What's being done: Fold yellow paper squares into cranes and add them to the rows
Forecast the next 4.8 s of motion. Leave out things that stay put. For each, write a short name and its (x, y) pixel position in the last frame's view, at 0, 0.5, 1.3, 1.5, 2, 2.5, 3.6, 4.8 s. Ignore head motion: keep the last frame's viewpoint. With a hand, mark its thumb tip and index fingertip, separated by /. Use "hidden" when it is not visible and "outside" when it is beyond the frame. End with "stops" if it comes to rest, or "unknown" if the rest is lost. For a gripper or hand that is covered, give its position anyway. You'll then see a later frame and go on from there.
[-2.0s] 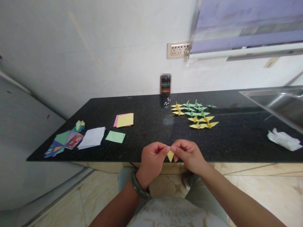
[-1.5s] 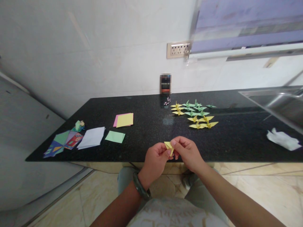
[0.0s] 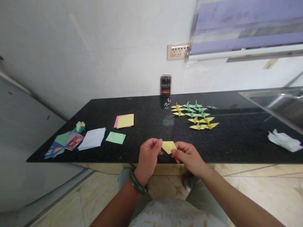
left hand: (163, 140)/(163, 146) (163, 137)/(171, 141) (168, 142)/(175, 142) (170, 144)/(175, 144) (167, 144)/(172, 147) (173, 149)/(174, 148) (172, 149)/(174, 145) (167, 142)/(172, 144)
right hand: (171, 151)/(174, 155) (169, 150)/(170, 160) (172, 146)/(176, 144) (176, 142)/(174, 145) (178, 142)/(175, 136) (177, 146)/(172, 139) (172, 150)/(167, 150) (172, 150)/(167, 151)

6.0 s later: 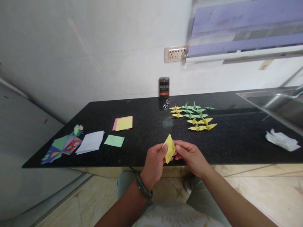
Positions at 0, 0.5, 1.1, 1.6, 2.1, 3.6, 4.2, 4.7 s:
partly folded yellow paper: (169, 148) (169, 148) (169, 149) (173, 154) (164, 144) (170, 147) stops
left hand: (168, 144)/(175, 146) (169, 145)/(175, 147) (171, 147)/(176, 148) (176, 151)/(178, 155) (166, 142)/(165, 151) (168, 147)/(169, 149) (169, 147)/(168, 150) (169, 148)/(166, 143)
right hand: (175, 147)/(170, 143) (170, 148)/(167, 143) (171, 148)/(167, 145) (171, 145)/(170, 150) (171, 149)/(171, 147) (177, 142)/(173, 141) (174, 143)/(172, 144) (172, 146)/(171, 143)

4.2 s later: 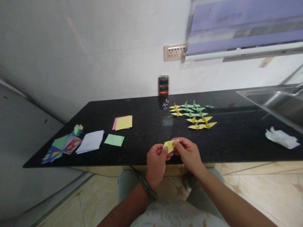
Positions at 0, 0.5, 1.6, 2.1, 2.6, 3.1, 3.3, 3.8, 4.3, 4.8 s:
partly folded yellow paper: (169, 146) (170, 146) (171, 147) (172, 149) (172, 148) (171, 148) (170, 149) (170, 151) (171, 153) (171, 154)
left hand: (168, 146)/(167, 148) (169, 146)/(166, 141) (173, 149)/(172, 142) (173, 151)/(174, 143) (172, 153)/(176, 147) (174, 149)/(172, 147) (173, 147)/(173, 151) (174, 148)/(173, 152) (176, 152)/(176, 156) (175, 152)/(175, 156)
right hand: (174, 142)/(172, 142) (172, 145)/(170, 141) (175, 142)/(171, 141) (175, 140)/(172, 140) (174, 141)/(172, 142) (174, 139)/(172, 142) (172, 141)/(171, 143) (171, 145)/(173, 150) (172, 143)/(172, 146) (173, 143)/(171, 147)

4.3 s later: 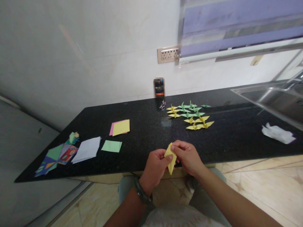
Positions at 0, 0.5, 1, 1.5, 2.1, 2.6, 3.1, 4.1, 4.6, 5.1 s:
partly folded yellow paper: (170, 157) (170, 158) (171, 159) (170, 159) (169, 160) (170, 159) (167, 153) (168, 160) (168, 160) (169, 165)
left hand: (175, 156)/(176, 160) (174, 156)/(174, 160) (174, 156)/(174, 160) (170, 156)/(171, 162) (172, 158)/(171, 162) (173, 158)/(172, 162) (167, 156)/(169, 162) (170, 156)/(169, 162) (172, 157)/(171, 161) (168, 151)/(169, 151)
right hand: (171, 147)/(170, 149) (171, 146)/(170, 150) (172, 146)/(172, 152) (174, 147)/(171, 148) (174, 142)/(173, 142) (170, 147)/(170, 151) (173, 147)/(170, 148) (168, 148)/(170, 149) (169, 147)/(171, 150) (168, 152)/(170, 155)

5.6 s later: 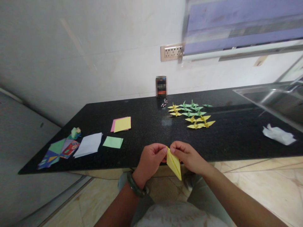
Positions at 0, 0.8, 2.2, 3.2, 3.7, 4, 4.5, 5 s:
partly folded yellow paper: (174, 163) (172, 165) (172, 163) (171, 160) stops
right hand: (169, 150)/(172, 155) (168, 148)/(171, 154) (169, 150)/(174, 156) (169, 149)/(173, 155) (167, 150)/(171, 156) (168, 150)/(170, 153) (170, 143)/(172, 149) (169, 142)/(172, 148)

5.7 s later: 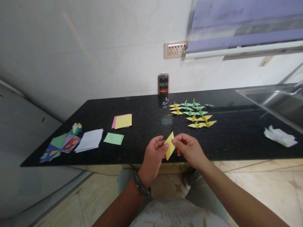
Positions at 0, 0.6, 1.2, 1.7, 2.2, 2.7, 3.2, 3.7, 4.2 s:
partly folded yellow paper: (170, 146) (173, 145) (166, 145) (166, 141) (171, 147) (171, 147) (170, 147) (167, 144) (169, 146)
left hand: (169, 143)/(165, 138) (173, 148)/(172, 153) (163, 139)/(160, 147) (167, 141)/(172, 145) (176, 150)/(176, 146) (170, 145)/(176, 146) (174, 148)/(178, 143) (170, 146)/(173, 143) (170, 147)/(173, 142)
right hand: (172, 140)/(174, 144) (170, 141)/(173, 137) (170, 144)/(173, 148) (171, 154)/(168, 152) (175, 146)/(172, 144) (176, 140)/(177, 139) (176, 144)/(173, 142) (174, 147)/(172, 148) (175, 150)/(167, 149)

